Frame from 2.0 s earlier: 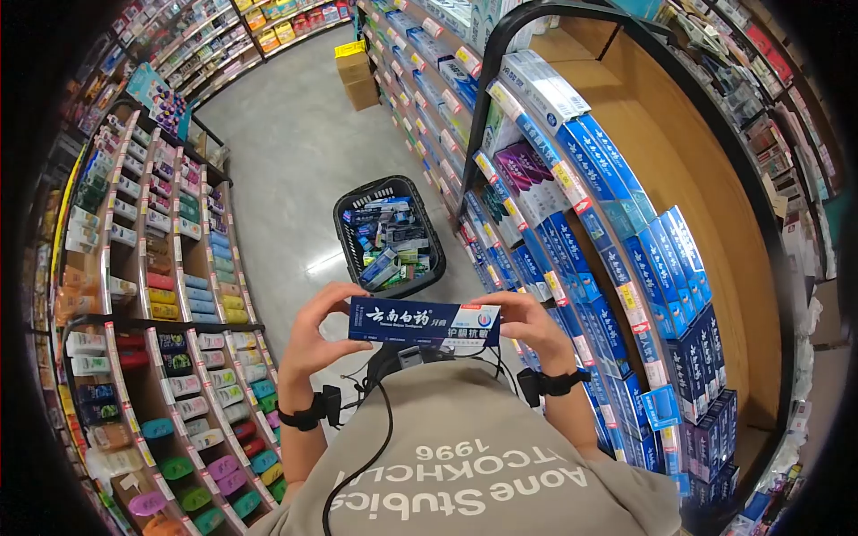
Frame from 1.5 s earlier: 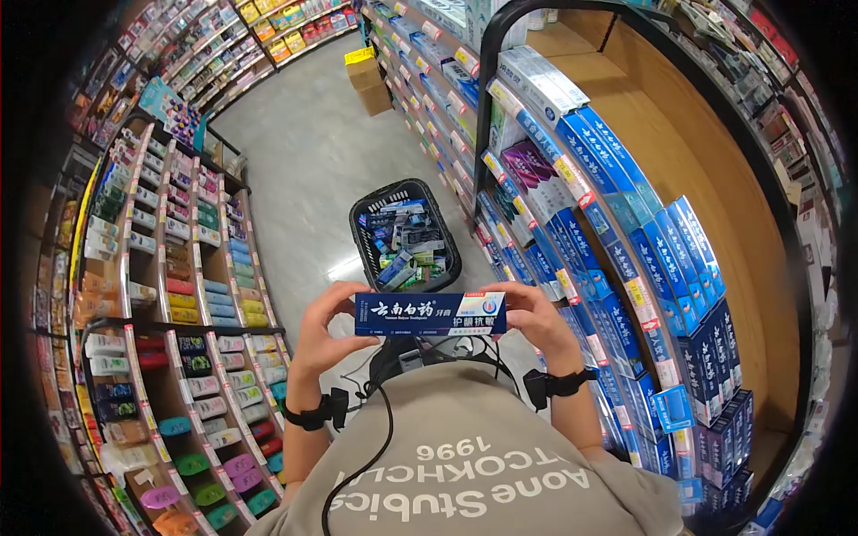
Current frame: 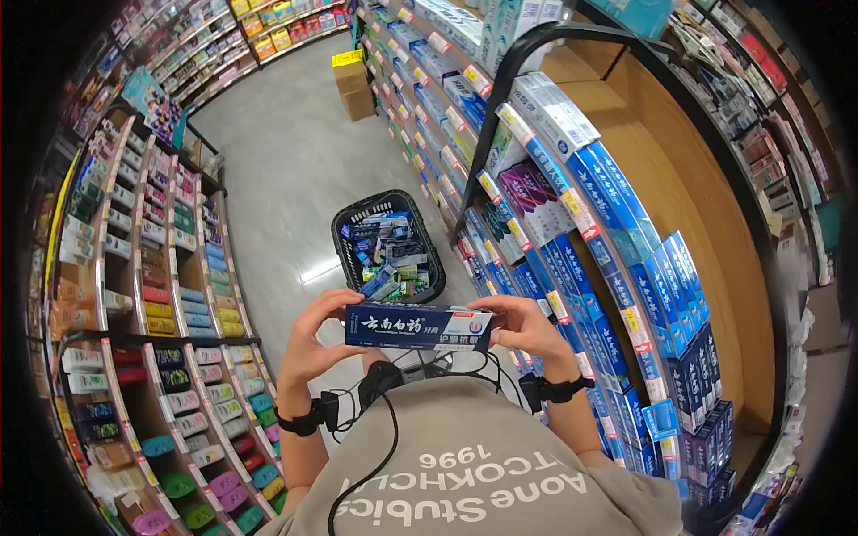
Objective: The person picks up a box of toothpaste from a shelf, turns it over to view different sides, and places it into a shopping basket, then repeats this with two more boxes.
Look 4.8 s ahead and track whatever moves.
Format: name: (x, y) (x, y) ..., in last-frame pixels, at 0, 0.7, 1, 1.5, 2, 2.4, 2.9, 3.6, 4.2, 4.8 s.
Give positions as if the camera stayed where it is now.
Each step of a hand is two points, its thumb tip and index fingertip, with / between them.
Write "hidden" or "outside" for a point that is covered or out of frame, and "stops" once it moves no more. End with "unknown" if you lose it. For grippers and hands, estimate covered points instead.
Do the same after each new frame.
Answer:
navy and white toothpaste box: (418, 327) (477, 340) (461, 338) (447, 342) (418, 308) (396, 303) (408, 297) (413, 310) stops
left hand: (369, 349)/(361, 300) (424, 353)/(431, 302) (404, 359)/(403, 310) (388, 369)/(382, 316) (367, 334)/(356, 285) (338, 293)/(343, 291) (339, 303)/(353, 292) (347, 322)/(353, 308) (342, 318)/(349, 325) (342, 315)/(351, 322)
right hand: (490, 340)/(471, 307) (536, 362)/(526, 329) (531, 349)/(518, 315) (522, 368)/(509, 316) (476, 331)/(475, 280) (450, 327)/(445, 285) (454, 302)/(456, 298) (459, 306)/(461, 308) stops

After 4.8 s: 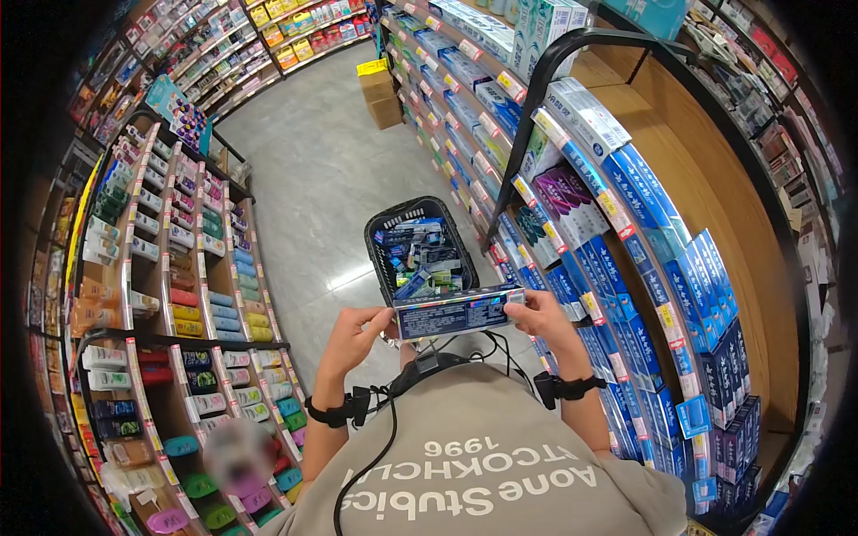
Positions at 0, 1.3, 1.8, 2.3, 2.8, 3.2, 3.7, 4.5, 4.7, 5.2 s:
left hand: (391, 313)/(398, 321) (304, 335)/(313, 335) (244, 308)/(251, 308) (309, 294)/(316, 290) (439, 322)/(448, 320) (449, 361)/(459, 360) (498, 460)/(504, 456) (542, 486)/(547, 479) (526, 484)/(533, 478) (484, 464)/(493, 459)
right hand: (504, 306)/(505, 309) (471, 306)/(483, 319) (463, 272)/(472, 276) (508, 341)/(507, 344) (542, 344)/(538, 346) (578, 403)/(574, 401) (619, 475)/(621, 470) (726, 467)/(744, 459) (724, 467)/(744, 456) (721, 473)/(740, 463)

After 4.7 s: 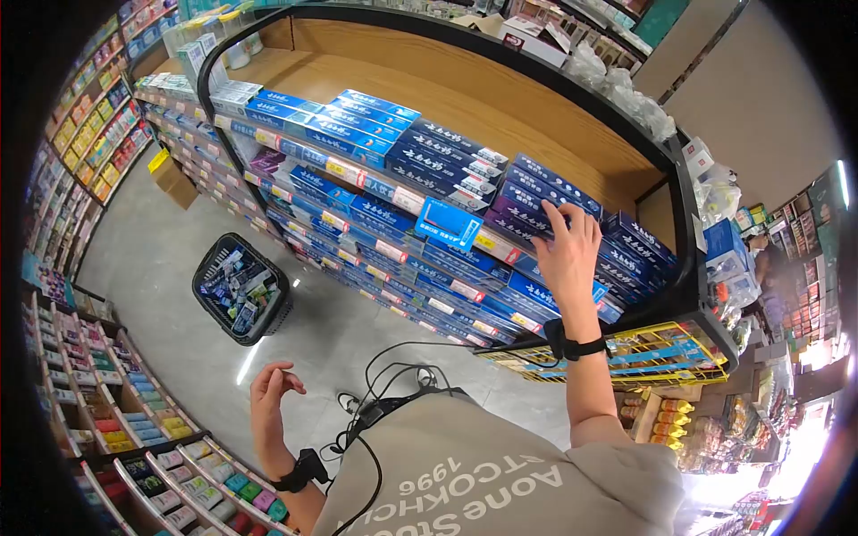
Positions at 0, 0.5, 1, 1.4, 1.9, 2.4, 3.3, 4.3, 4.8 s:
purple and blue toothpaste box: (539, 209) (529, 211) (269, 356) (214, 393) (170, 298) (171, 246) (136, 303) (133, 324) (133, 317)
left hand: (277, 369)/(291, 365) (228, 361)/(241, 359) (221, 396)/(208, 361) (186, 399)/(179, 378) (139, 307)/(139, 301) (142, 251)/(144, 246) (108, 307)/(111, 297) (110, 333)/(114, 324) (109, 324)/(113, 315)
right hand: (542, 240)/(548, 206) (530, 243)/(532, 209) (275, 377)/(261, 344) (239, 402)/(227, 379) (202, 290)/(198, 286) (203, 221)/(196, 221) (157, 290)/(155, 286) (143, 310)/(142, 298) (147, 305)/(145, 293)

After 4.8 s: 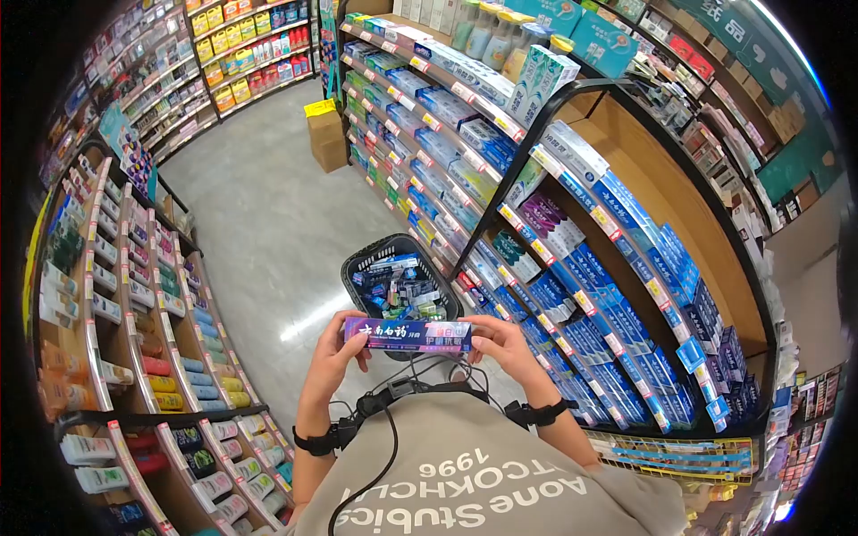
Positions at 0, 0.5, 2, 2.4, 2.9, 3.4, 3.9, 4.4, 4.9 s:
purple and blue toothpaste box: (408, 336) (417, 331) (421, 325) (420, 326) (420, 324) (420, 325) (423, 327) stops
left hand: (365, 335)/(366, 318) (376, 327)/(377, 311) (380, 325)/(382, 312) (378, 324)/(381, 312) (379, 323)/(381, 310) (379, 323)/(382, 310) (383, 325)/(384, 311) (382, 327)/(382, 312) (388, 330)/(387, 313)
right hand: (473, 341)/(461, 320) (480, 340)/(469, 321) (486, 327)/(472, 314) (484, 326)/(470, 313) (484, 325)/(470, 311) (484, 325)/(470, 311) (486, 328)/(473, 315) (483, 332)/(470, 319) (488, 337)/(476, 322)

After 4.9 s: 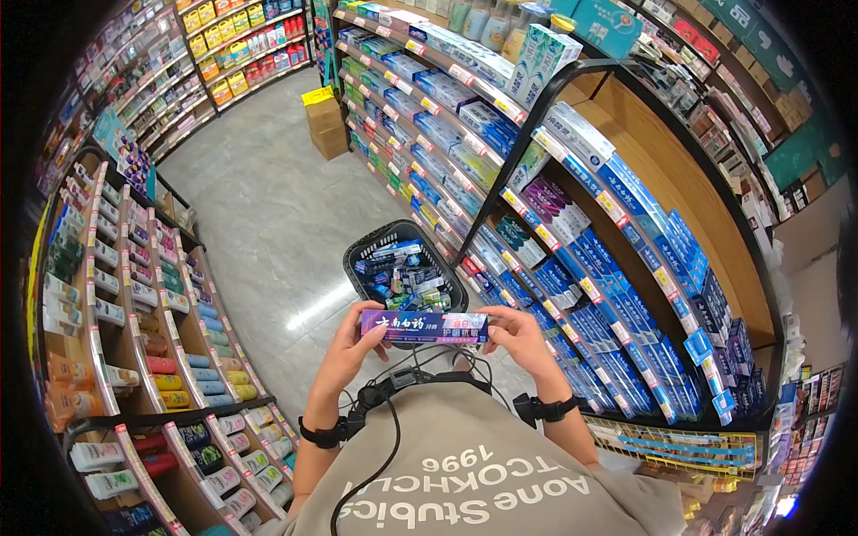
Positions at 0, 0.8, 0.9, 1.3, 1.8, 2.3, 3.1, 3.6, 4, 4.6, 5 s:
purple and blue toothpaste box: (424, 327) (431, 318) (437, 317) (445, 298) (458, 269) (462, 236) (408, 267) (384, 309) (380, 302) (406, 277) (412, 267)
left hand: (384, 327)/(383, 309) (393, 326)/(390, 301) (401, 330)/(396, 297) (412, 324)/(390, 271) (421, 295)/(412, 260) (436, 256)/(428, 228) (400, 323)/(358, 282) (385, 364)/(343, 338) (372, 355)/(326, 319) (359, 326)/(356, 316) (365, 307)/(359, 290)
right hand: (489, 332)/(476, 315) (495, 319)/(484, 305) (500, 317)/(490, 300) (500, 310)/(497, 273) (509, 282)/(504, 251) (510, 248)/(502, 222) (456, 245)/(448, 227) (431, 274)/(415, 260) (436, 271)/(433, 264) (467, 268)/(458, 245) (479, 264)/(470, 240)

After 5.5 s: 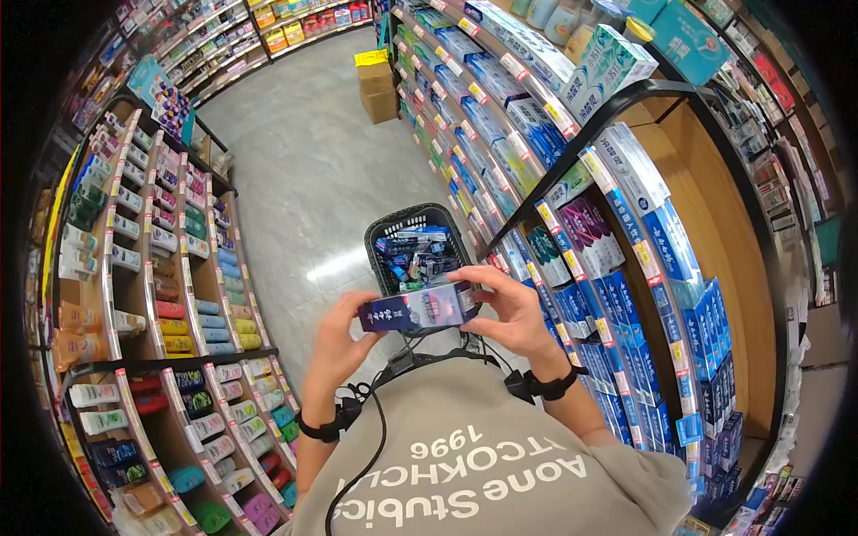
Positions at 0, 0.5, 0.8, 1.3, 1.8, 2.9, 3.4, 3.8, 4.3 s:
purple and blue toothpaste box: (417, 310) (413, 317) (413, 321) (417, 289) (430, 308) (430, 311) (422, 307) (413, 302) (401, 303)
left hand: (383, 334)/(376, 300) (392, 335)/(387, 301) (395, 338)/(391, 305) (378, 329)/(349, 286) (434, 333)/(408, 281) (433, 338)/(413, 292) (427, 331)/(407, 287) (403, 320)/(382, 276) (346, 303)/(347, 316)
right hand: (463, 329)/(457, 274) (442, 341)/(432, 287) (439, 341)/(424, 291) (471, 292)/(467, 241) (441, 319)/(426, 285) (440, 327)/(427, 294) (440, 323)/(429, 292) (447, 325)/(434, 291) (461, 306)/(448, 280)

